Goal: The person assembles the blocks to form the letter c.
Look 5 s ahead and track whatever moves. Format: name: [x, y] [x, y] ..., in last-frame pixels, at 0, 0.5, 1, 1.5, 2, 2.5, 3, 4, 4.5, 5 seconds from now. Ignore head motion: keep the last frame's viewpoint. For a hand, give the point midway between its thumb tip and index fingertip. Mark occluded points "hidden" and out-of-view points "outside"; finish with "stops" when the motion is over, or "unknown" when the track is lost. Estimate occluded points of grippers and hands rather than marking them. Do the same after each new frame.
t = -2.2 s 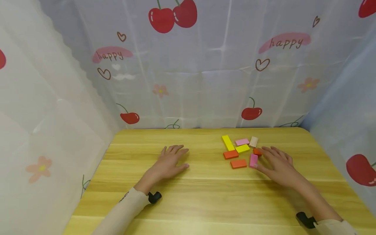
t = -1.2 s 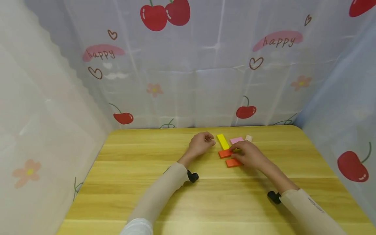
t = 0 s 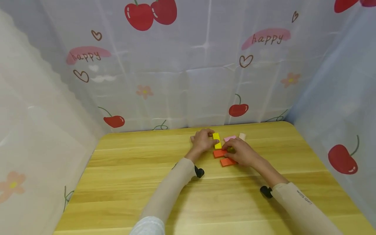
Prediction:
long yellow block: [217, 141] [209, 141] [199, 144] [191, 148] [187, 150] [184, 152] [180, 154] [177, 157] stops
red-orange block: [220, 153] [219, 154] [218, 153] [215, 154] [212, 156] [209, 158] [206, 161] [200, 173] [198, 176] [194, 178]
left hand: [218, 136] [210, 136] [201, 139] [194, 143] [189, 145] [186, 146] [183, 148] [180, 152] stops
right hand: [225, 153] [224, 154] [223, 154] [220, 155] [217, 157] [213, 158] [211, 163] [206, 176] [203, 179] [200, 181]

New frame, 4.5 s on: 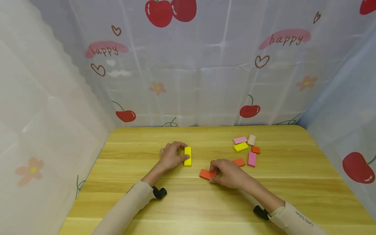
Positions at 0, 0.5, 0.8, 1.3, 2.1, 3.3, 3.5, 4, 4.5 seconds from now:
red-orange block: [207, 175] [204, 177] [202, 178] [199, 177] [194, 176] stops
right hand: [212, 178] [209, 180] [207, 181] [203, 181] [197, 180] stops

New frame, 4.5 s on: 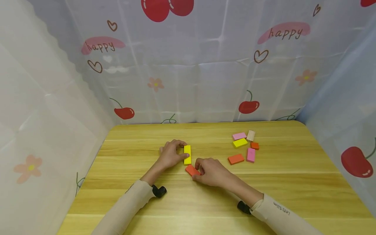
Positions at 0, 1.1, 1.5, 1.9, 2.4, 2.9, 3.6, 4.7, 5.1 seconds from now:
orange block: [236, 159] [236, 159] [236, 159] [236, 159] [236, 160] [234, 162] [230, 166] [223, 172] [220, 174]
right hand: [196, 175] [223, 160] [236, 158] [241, 158] [242, 159] [240, 162] [235, 166] [228, 175] [226, 177]

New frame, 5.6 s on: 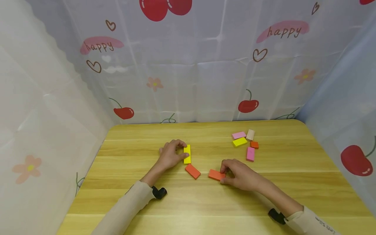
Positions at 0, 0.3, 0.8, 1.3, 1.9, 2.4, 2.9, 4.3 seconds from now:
orange block: [216, 175] [215, 176] [212, 178] [210, 178] [209, 179] stops
right hand: [223, 178] [221, 179] [219, 181] [217, 181] [215, 181] [214, 181] [214, 180] [234, 154]

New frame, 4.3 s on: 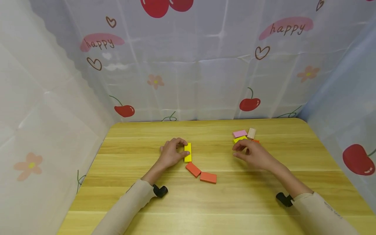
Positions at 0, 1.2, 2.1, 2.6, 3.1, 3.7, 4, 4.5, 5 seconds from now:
short yellow block: [240, 139] [240, 140] [233, 140] [229, 138] [225, 137] [220, 135] [217, 135] [211, 135] [205, 136]
right hand: [235, 153] [244, 140] [238, 140] [234, 138] [230, 136] [225, 134] [222, 133] [217, 134] [210, 134]

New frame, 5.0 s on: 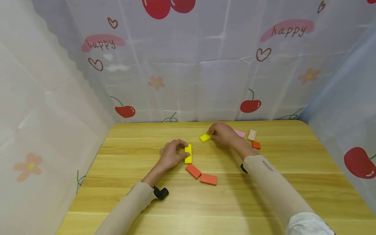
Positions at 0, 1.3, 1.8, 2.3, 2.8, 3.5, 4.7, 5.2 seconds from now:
short yellow block: [206, 137] [194, 139] stops
right hand: [211, 136] [199, 138] [198, 138] [198, 137] [197, 137] [197, 136] [198, 136] [211, 136]

